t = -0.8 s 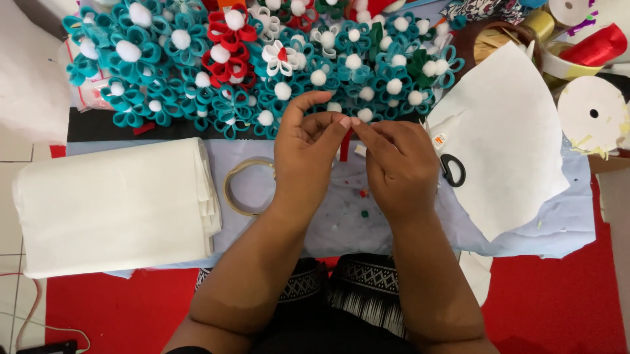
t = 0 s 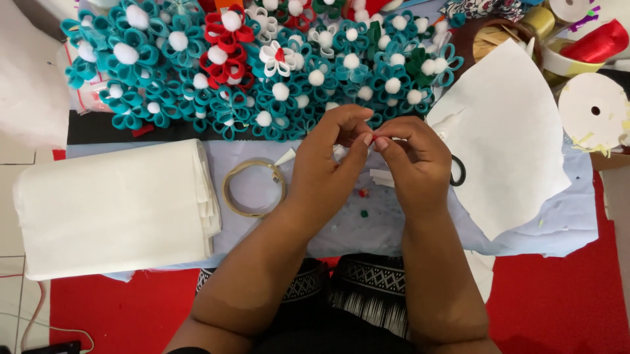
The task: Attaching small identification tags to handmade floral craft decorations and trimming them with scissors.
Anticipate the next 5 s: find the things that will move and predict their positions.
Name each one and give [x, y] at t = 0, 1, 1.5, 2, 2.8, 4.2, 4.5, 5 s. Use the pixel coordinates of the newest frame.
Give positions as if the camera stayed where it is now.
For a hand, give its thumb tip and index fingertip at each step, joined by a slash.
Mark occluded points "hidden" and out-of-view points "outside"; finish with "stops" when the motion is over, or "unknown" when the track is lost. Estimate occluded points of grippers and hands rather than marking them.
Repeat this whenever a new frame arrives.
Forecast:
small red ribbon strip: [372, 139] [372, 143] [372, 144] [358, 153] [369, 141] [369, 138] stops
left hand: [367, 137]/[370, 112] [364, 140]/[364, 107] [366, 143]/[365, 108] [357, 135]/[351, 103] [364, 133]/[360, 107] [363, 135]/[358, 107] [357, 134]/[353, 105] [356, 137]/[351, 105]
right hand: [384, 132]/[378, 132] [381, 130]/[375, 135] [381, 131]/[376, 135] [374, 129]/[365, 135] [388, 129]/[374, 136] [376, 130]/[371, 136] [375, 131]/[371, 135] [370, 131]/[370, 133]

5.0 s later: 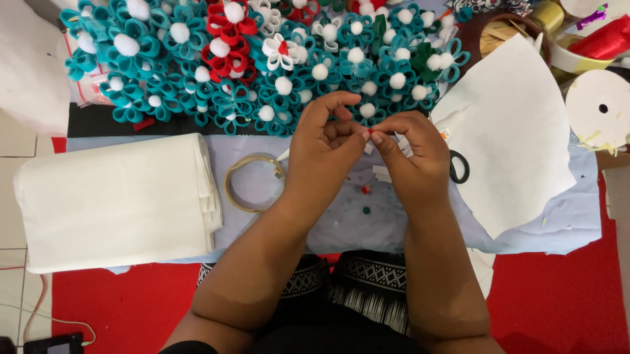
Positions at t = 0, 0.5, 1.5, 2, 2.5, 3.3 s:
small red ribbon strip: [370, 133] [368, 138] [379, 131] [371, 138] [367, 145] [364, 153]
left hand: [361, 133]/[357, 100] [357, 134]/[357, 100] [370, 129]/[358, 102] [383, 144]/[378, 105] [379, 140]/[380, 109] [378, 146]/[383, 112]
right hand: [375, 127]/[375, 129] [375, 130]/[379, 130] [380, 130]/[379, 127] [394, 129]/[389, 129] [394, 133]/[390, 132] [390, 134]/[384, 140]

